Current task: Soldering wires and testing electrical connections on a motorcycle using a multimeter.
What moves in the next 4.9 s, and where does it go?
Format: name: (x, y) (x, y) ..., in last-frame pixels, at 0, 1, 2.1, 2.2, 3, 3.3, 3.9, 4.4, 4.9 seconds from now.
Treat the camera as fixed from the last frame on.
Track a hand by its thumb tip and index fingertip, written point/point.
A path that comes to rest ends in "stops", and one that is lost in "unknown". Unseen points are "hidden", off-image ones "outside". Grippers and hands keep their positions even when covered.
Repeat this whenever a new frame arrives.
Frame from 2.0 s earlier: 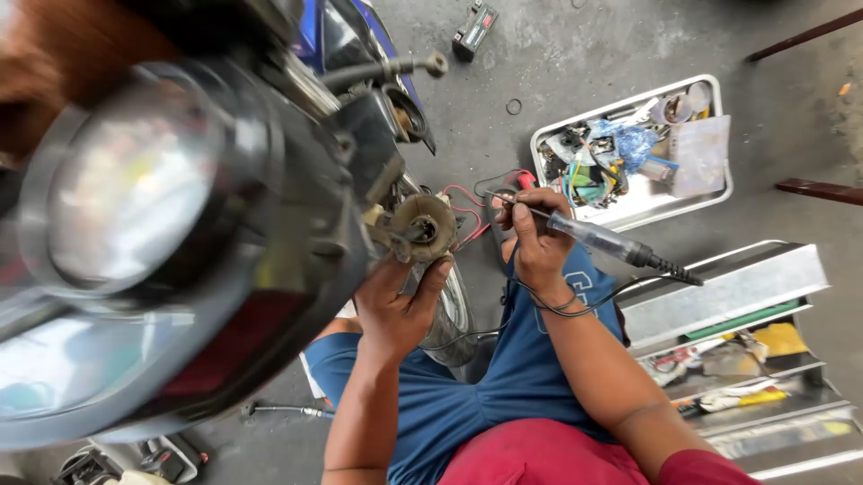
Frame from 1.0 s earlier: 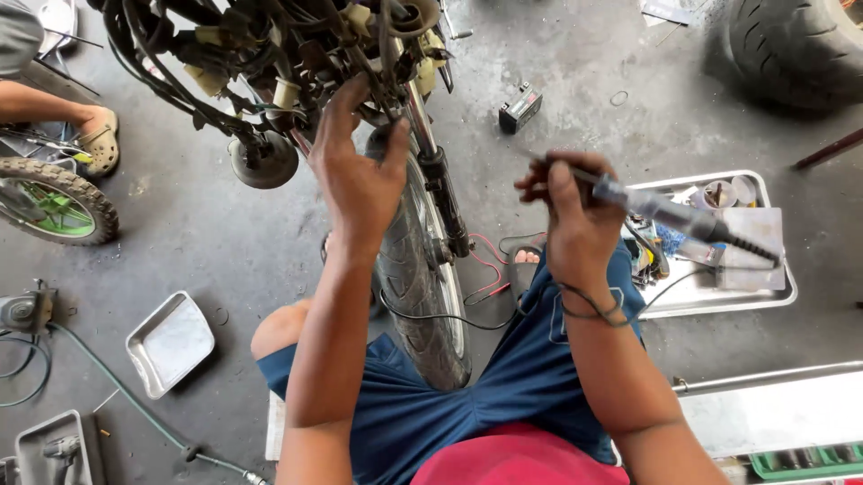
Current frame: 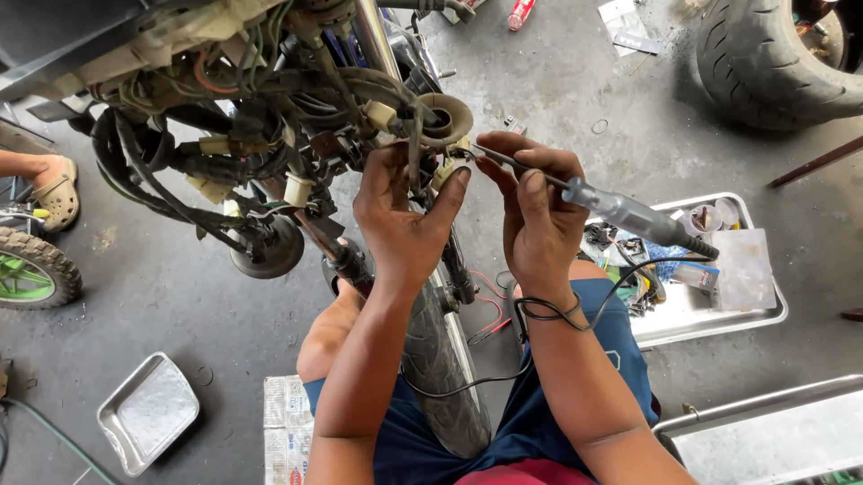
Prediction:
clear-handled circuit test light: (623, 213) (620, 204) (626, 240) (626, 242) (655, 264) (675, 287) (652, 339) (659, 314) (624, 328)
cream wiring connector: (453, 162) (462, 160) (440, 177) (441, 176) (467, 174) (473, 175) (467, 163) stops
left hand: (462, 172)/(421, 149) (455, 182)/(417, 145) (465, 169)/(441, 145) (469, 172)/(443, 144) (486, 196)/(471, 156) (464, 186)/(474, 142) (447, 161)/(467, 143) (453, 163)/(468, 138) (447, 156)/(465, 134)
right hand: (535, 173)/(523, 159) (543, 171)/(527, 160) (513, 188)/(506, 178) (511, 192)/(506, 179) (549, 202)/(539, 187) (570, 221)/(557, 198) (539, 231)/(536, 213) (542, 215)/(537, 200) (522, 221)/(522, 210)

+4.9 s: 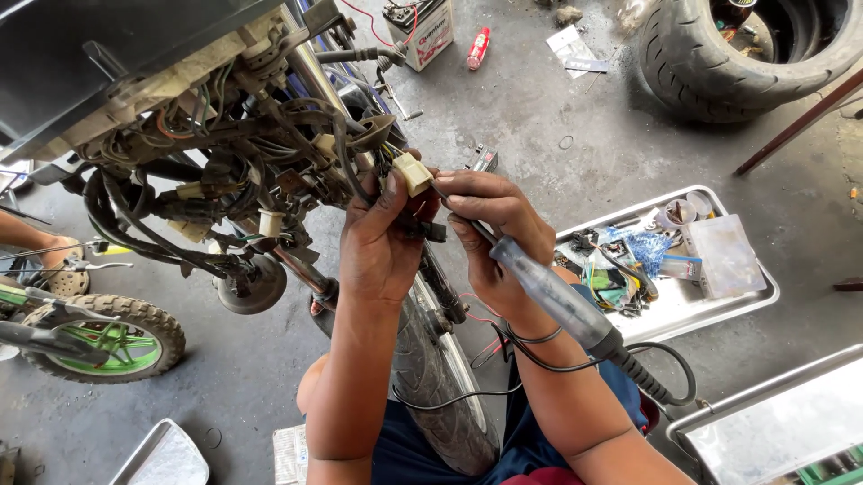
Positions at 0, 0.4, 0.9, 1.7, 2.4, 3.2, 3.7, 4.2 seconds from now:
clear-handled circuit test light: (552, 292) (551, 303) (551, 302) (549, 308) (543, 310) (548, 309) (583, 311) (674, 423)
left hand: (393, 173)/(409, 154) (379, 170)/(404, 157) (385, 173)/(406, 160) (382, 172)/(406, 156) (382, 174)/(406, 157) (383, 173)/(401, 156) (393, 172)/(406, 153) (444, 323)/(405, 272)
right hand: (451, 213)/(450, 203) (443, 228)/(445, 214) (439, 226)/(439, 215) (433, 232)/(433, 223) (434, 231)/(431, 223) (442, 228)/(441, 219) (470, 233)/(466, 220) (651, 427)/(639, 415)

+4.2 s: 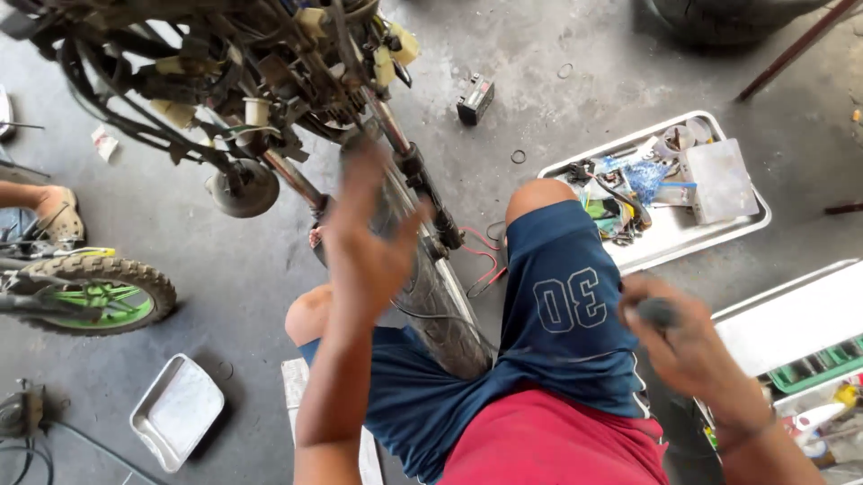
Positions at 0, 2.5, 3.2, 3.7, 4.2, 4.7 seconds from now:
clear-handled circuit test light: (655, 314) (486, 386) stops
small dark wiring connector: hidden hidden (267, 150) (281, 171) (299, 188) hidden
right hand: (632, 314)/(622, 305) (531, 329)/(510, 334) (273, 137)/(280, 111) (291, 172)/(273, 154) (304, 174)/(297, 167) (372, 192)/(370, 179)

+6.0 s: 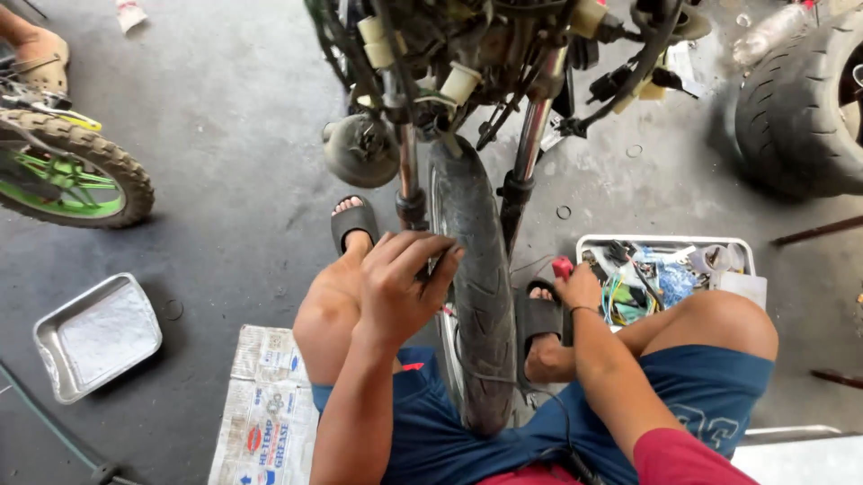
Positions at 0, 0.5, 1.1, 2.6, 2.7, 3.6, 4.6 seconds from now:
red and black multimeter: (562, 271) (583, 273) (621, 379) hidden hidden (546, 356) (555, 352)
red multimeter probe: hidden hidden (649, 359) outside outside (327, 416) hidden
black multimeter probe: hidden hidden (681, 340) outside hidden hidden (435, 252)
left hand: (456, 246)/(454, 243) (541, 309)/(539, 299) (610, 349)/(603, 272) outside outside (318, 434)/(344, 415) (321, 258)/(308, 246)
right hand: (558, 274)/(577, 269) (593, 279)/(585, 262) (645, 401)/(625, 387) unknown

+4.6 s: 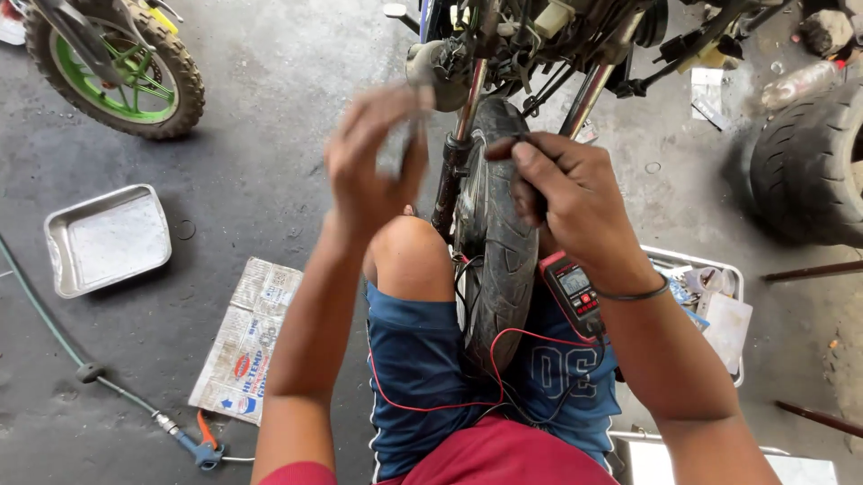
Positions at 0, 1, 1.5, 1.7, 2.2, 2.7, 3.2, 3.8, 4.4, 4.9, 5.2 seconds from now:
red and black multimeter: (576, 292) (576, 292) (576, 292) (576, 292) (576, 292) (576, 292) (576, 292) (576, 292) (581, 294) (600, 302) (609, 300)
black multimeter probe: (519, 140) (463, 76) (458, 67) (457, 66) (448, 70) (444, 56) (447, 58) (462, 76) stops
left hand: (418, 126)/(420, 103) (417, 63)/(428, 43) (418, 51)/(429, 38) (419, 52)/(430, 37) (422, 58)/(429, 48) (414, 38)/(420, 38) (419, 42)/(427, 38) (335, 199)/(336, 178) (342, 368)/(372, 375) (347, 392)/(376, 382) (320, 368)/(324, 359)
right hand: (518, 148)/(489, 157) (470, 81)/(459, 56) (474, 73)/(464, 50) (476, 76)/(465, 47) (465, 76)/(459, 55) (453, 57)/(447, 43) (453, 58)/(450, 52) (601, 206)/(617, 164) (564, 316)/(600, 261) (579, 320)/(630, 274) (578, 324)/(636, 270)

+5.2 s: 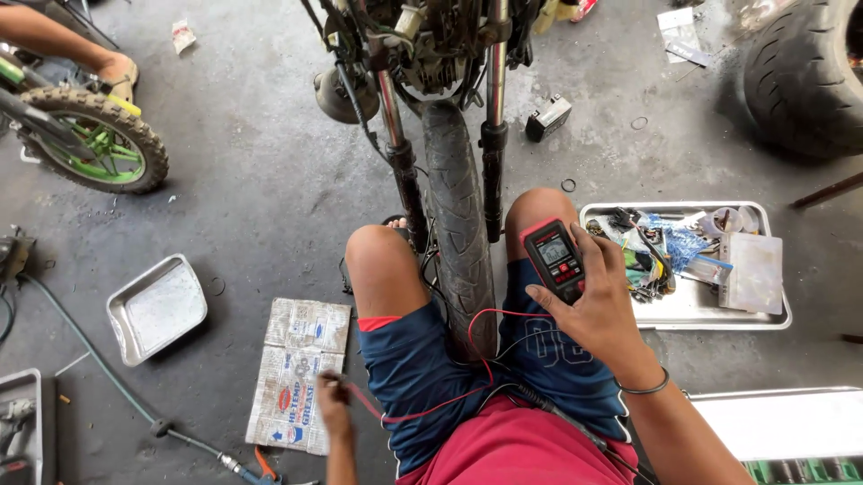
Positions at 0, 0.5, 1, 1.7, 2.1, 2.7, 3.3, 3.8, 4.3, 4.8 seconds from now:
cream wiring connector: (553, 13) (553, 13) (553, 13) (553, 13) (551, 17) (542, 35) (543, 38) stops
red multimeter probe: (343, 387) (442, 365) (677, 313) (710, 145) (654, 75) (584, 92) (582, 87) (584, 96) (590, 89) (584, 77)
left hand: (337, 385)/(338, 376) (522, 360)/(533, 342) (697, 433)/(706, 390) (541, 57)/(514, 0) (545, 30)/outside (538, 38)/(536, 24) (538, 45)/(535, 26) (540, 47)/(531, 13) (539, 51)/(530, 17) (537, 58)/(524, 19)
right hand: (533, 290)/(574, 226) (515, 397)/(518, 301) (743, 348)/(710, 345) (783, 134)/(744, 129) (665, 61)/(670, 70) (602, 92)/(582, 78) (594, 98)/(584, 60) (574, 93)/(576, 72) (557, 74)/(581, 50) (590, 90)/(601, 47)

